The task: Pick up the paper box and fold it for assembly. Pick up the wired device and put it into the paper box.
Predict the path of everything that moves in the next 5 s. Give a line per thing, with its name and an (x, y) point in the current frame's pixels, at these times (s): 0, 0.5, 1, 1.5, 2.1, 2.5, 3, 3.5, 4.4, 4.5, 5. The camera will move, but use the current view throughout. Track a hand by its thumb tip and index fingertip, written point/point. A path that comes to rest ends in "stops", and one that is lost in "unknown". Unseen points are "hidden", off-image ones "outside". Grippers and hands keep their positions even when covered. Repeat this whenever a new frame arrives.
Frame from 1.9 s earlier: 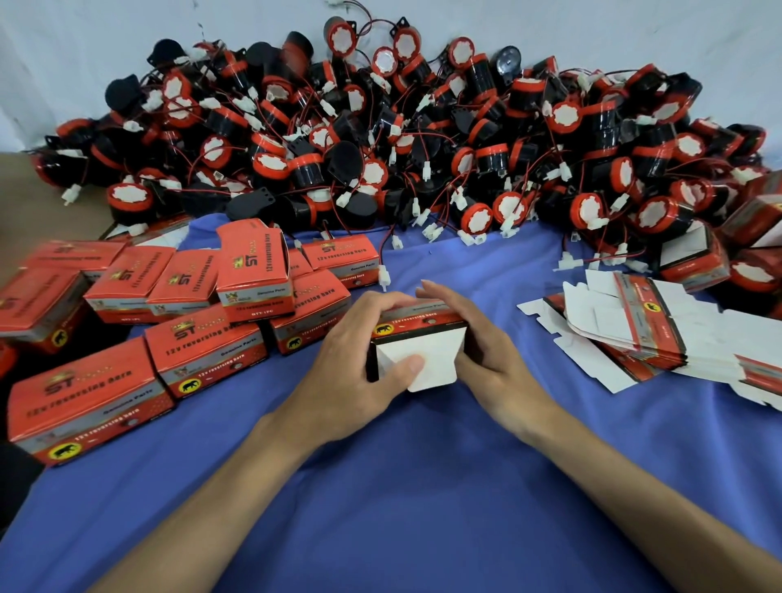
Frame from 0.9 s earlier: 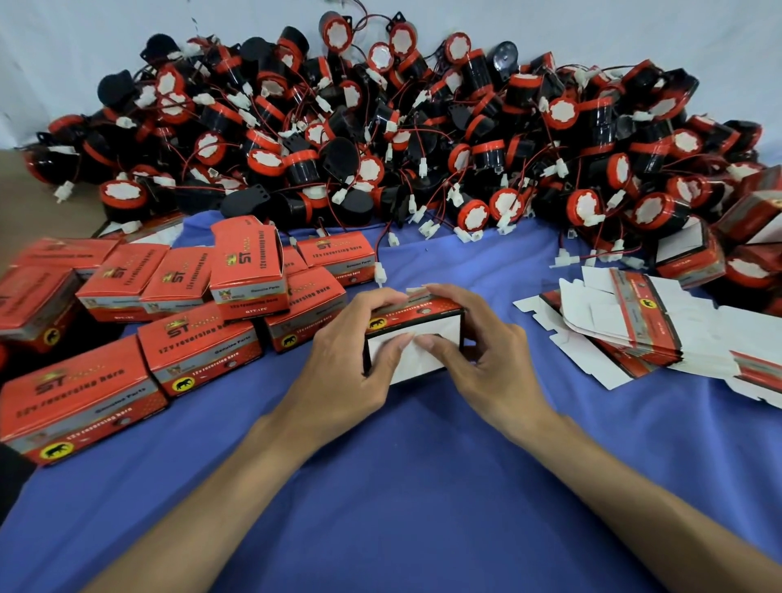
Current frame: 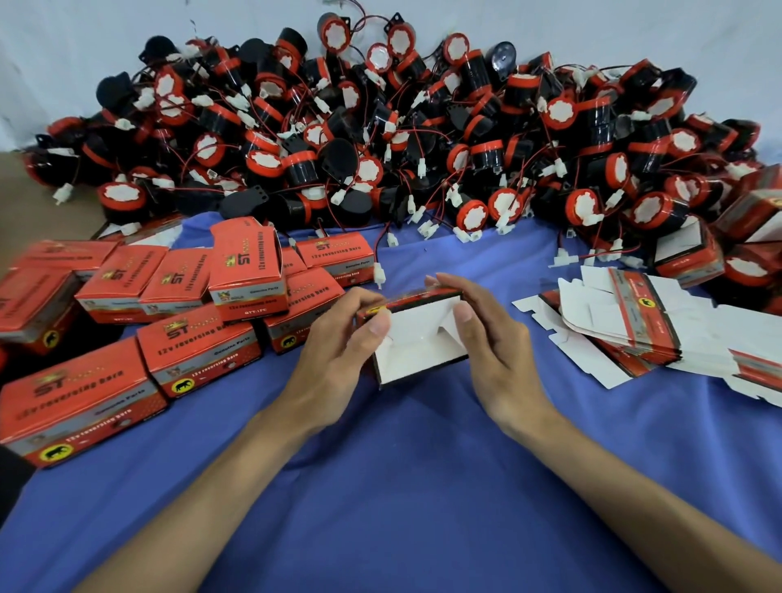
red paper box: (415, 336) (410, 345) (403, 330) (397, 308) (409, 316) (404, 308) (409, 317) (386, 310) (415, 299) stops
black and red wired horn: (470, 214) (470, 214) (470, 214) (470, 214) (472, 214) (467, 215) (478, 289) (446, 310) (417, 380) (417, 381) (413, 398)
left hand: (386, 312)/(395, 320) (432, 372)/(421, 318) (422, 344)/(412, 309) (416, 354)/(411, 297) (413, 360)/(410, 327) (422, 356)/(418, 315) (420, 360)/(417, 323) (398, 347)/(402, 325) (431, 364)/(421, 334) (441, 378)/(429, 344) (456, 413)/(423, 360)
right hand: (457, 304)/(433, 277) (433, 324)/(432, 273) (423, 328)/(405, 298) (416, 333)/(424, 281) (468, 218)/(473, 205) (455, 225)/(470, 199) (459, 296)/(467, 287) (456, 345)/(458, 307) (449, 401)/(438, 366) (457, 408)/(453, 376) (474, 374)/(455, 391)

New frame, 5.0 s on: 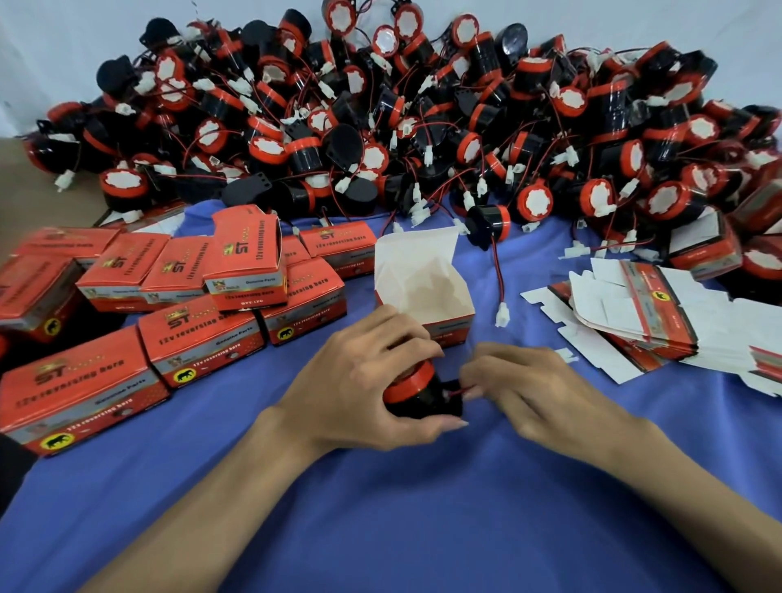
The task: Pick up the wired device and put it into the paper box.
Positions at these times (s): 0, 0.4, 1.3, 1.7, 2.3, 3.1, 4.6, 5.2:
black and red wired horn: (419, 391) (443, 399) (465, 363) (450, 342) (431, 344) (456, 360) (465, 344) (465, 362)
left hand: (462, 407)/(428, 352) (488, 461)/(448, 350) (482, 391)/(464, 289) (472, 384)/(443, 279) (450, 349)/(434, 282) (475, 406)/(487, 305) (473, 385)/(447, 281) (469, 405)/(447, 291)
right hand: (481, 368)/(461, 384) (504, 333)/(467, 314) (464, 392)/(470, 272) (474, 356)/(441, 299) (451, 372)/(439, 298) (490, 337)/(444, 322) (488, 339)/(472, 279) (440, 405)/(445, 312)

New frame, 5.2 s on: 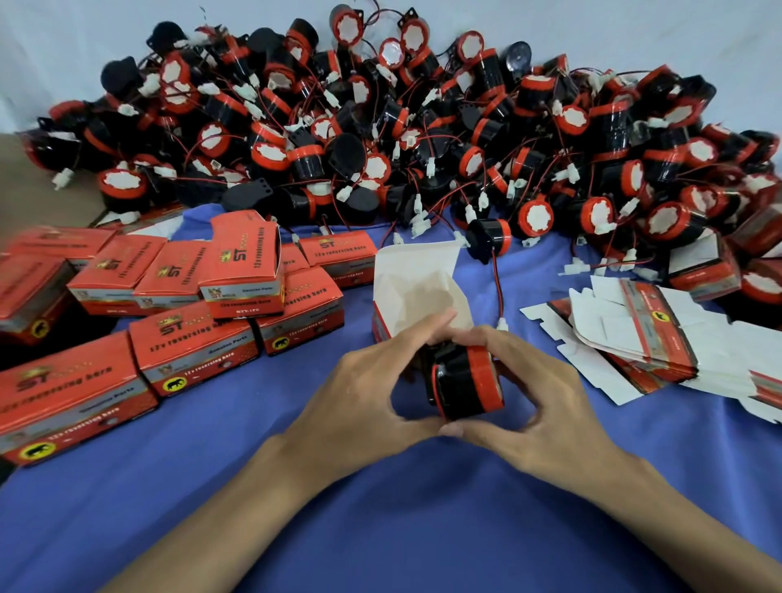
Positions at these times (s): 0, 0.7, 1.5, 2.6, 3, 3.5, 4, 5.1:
red paper box: (420, 303) (417, 339) (414, 326) (420, 326) (424, 325) (421, 328) (417, 338) (400, 327)
black and red wired horn: (464, 380) (416, 284) (417, 312) (422, 322) (422, 322) hidden hidden hidden
left hand: (466, 424)/(447, 306) (430, 343)/(399, 277) (425, 347)/(376, 313) (418, 347)/(378, 311) (416, 347)/(393, 273) (427, 339)/(410, 301) (414, 321)/(402, 293) (408, 346)/(417, 308)
right hand: (437, 424)/(445, 327) (401, 319)/(394, 231) (407, 326)/(378, 275) (448, 311)/(453, 336) (465, 303)/(445, 270) (422, 305)/(454, 249) (433, 324)/(407, 297) (415, 331)/(402, 289)

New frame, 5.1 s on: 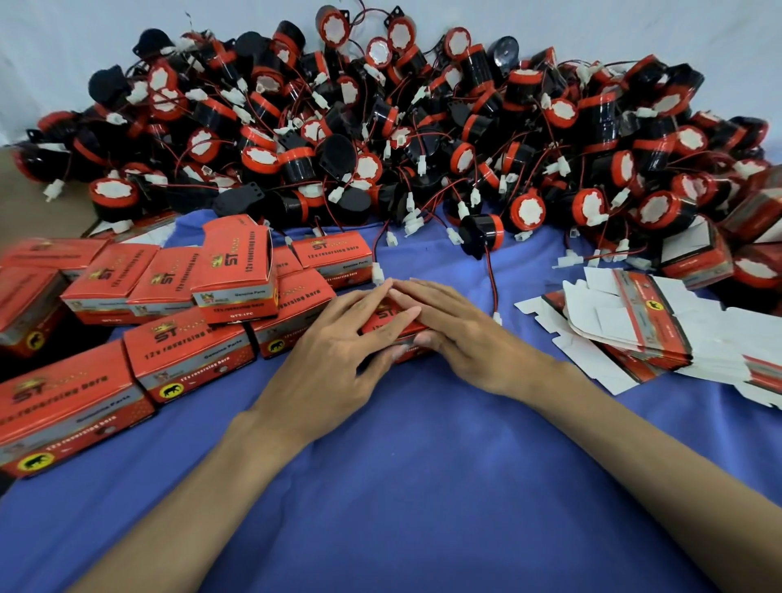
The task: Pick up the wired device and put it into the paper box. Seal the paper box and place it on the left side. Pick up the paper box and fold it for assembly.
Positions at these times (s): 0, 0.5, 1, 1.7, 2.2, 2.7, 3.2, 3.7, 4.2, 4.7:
red paper box: (393, 325) (381, 331) (350, 299) (343, 298) stops
red paper box: (646, 313) (646, 313) (652, 316) (430, 286) (438, 326) (454, 319) (445, 330) (474, 357) (471, 349) (492, 356)
red paper box: (235, 263) (235, 263) (216, 260) stops
red paper box: (292, 311) (292, 311) (291, 280) (285, 292) stops
red paper box: (332, 258) (332, 258) (341, 248) stops
left hand: (403, 345)/(411, 306) (391, 348)/(378, 323) (352, 319)/(340, 292) (396, 321)/(409, 322) (412, 331)/(367, 318) (443, 335)/(418, 374) (381, 318)/(407, 342) (504, 429)/(465, 303) (495, 383)/(466, 303) (495, 401)/(448, 294)
right hand: (410, 329)/(395, 288) (551, 301)/(593, 268) (561, 303)/(585, 319) (438, 356)/(417, 333) (500, 293)/(459, 295) (500, 302)/(452, 296) (472, 332)/(454, 281) (469, 356)/(443, 310) (506, 306)/(469, 263) (451, 361)/(434, 278)

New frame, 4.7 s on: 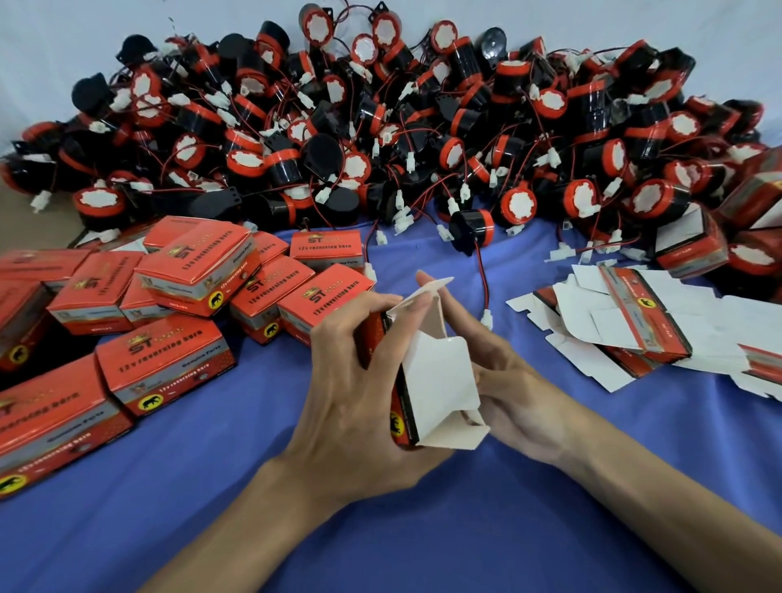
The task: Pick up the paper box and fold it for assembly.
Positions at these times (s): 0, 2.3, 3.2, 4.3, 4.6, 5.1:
red paper box: (415, 370) (386, 384) (392, 378) (388, 346) (390, 344) (389, 339)
left hand: (479, 402)/(427, 295) (406, 369)/(385, 362) (439, 418)/(423, 379) (404, 352)/(391, 295) (393, 346)/(384, 297) (398, 341)/(342, 272)
right hand: (431, 363)/(415, 277) (400, 456)/(394, 363) (393, 391)/(392, 292) (416, 357)/(407, 289) (418, 361)/(407, 289) (423, 348)/(409, 290)

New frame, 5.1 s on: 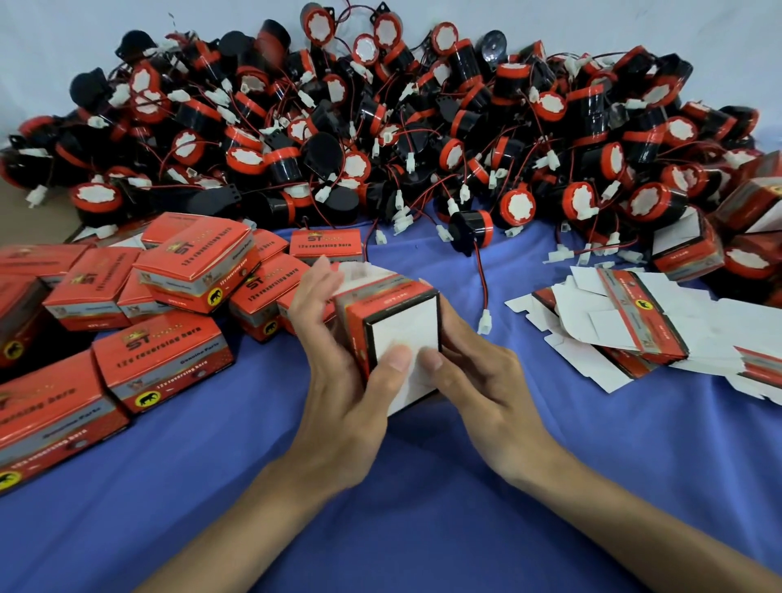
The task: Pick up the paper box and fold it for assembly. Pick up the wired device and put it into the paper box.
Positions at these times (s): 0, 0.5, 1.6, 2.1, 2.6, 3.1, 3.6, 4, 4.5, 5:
red paper box: (391, 336) (390, 317) (379, 336) (391, 333) (372, 329) stops
black and red wired horn: (472, 229) (472, 229) (470, 220) (495, 324) (451, 404) (425, 387) (467, 366) (463, 381) (430, 367) (432, 367)
left hand: (400, 339)/(344, 269) (432, 348)/(362, 261) (419, 376)/(435, 338) (420, 377)/(438, 303) (480, 431)/(460, 320) (494, 409)/(402, 327) (468, 434)/(448, 309) (481, 400)/(434, 290) (457, 390)/(403, 307) (441, 372)/(445, 341)
right hand: (424, 346)/(410, 288) (442, 327)/(442, 270) (443, 241)/(455, 212) (498, 357)/(498, 293) (481, 391)/(444, 339) (437, 454)/(430, 327) (442, 407)/(467, 298) (482, 390)/(462, 300) (462, 371)/(437, 363) (447, 400)/(457, 311)

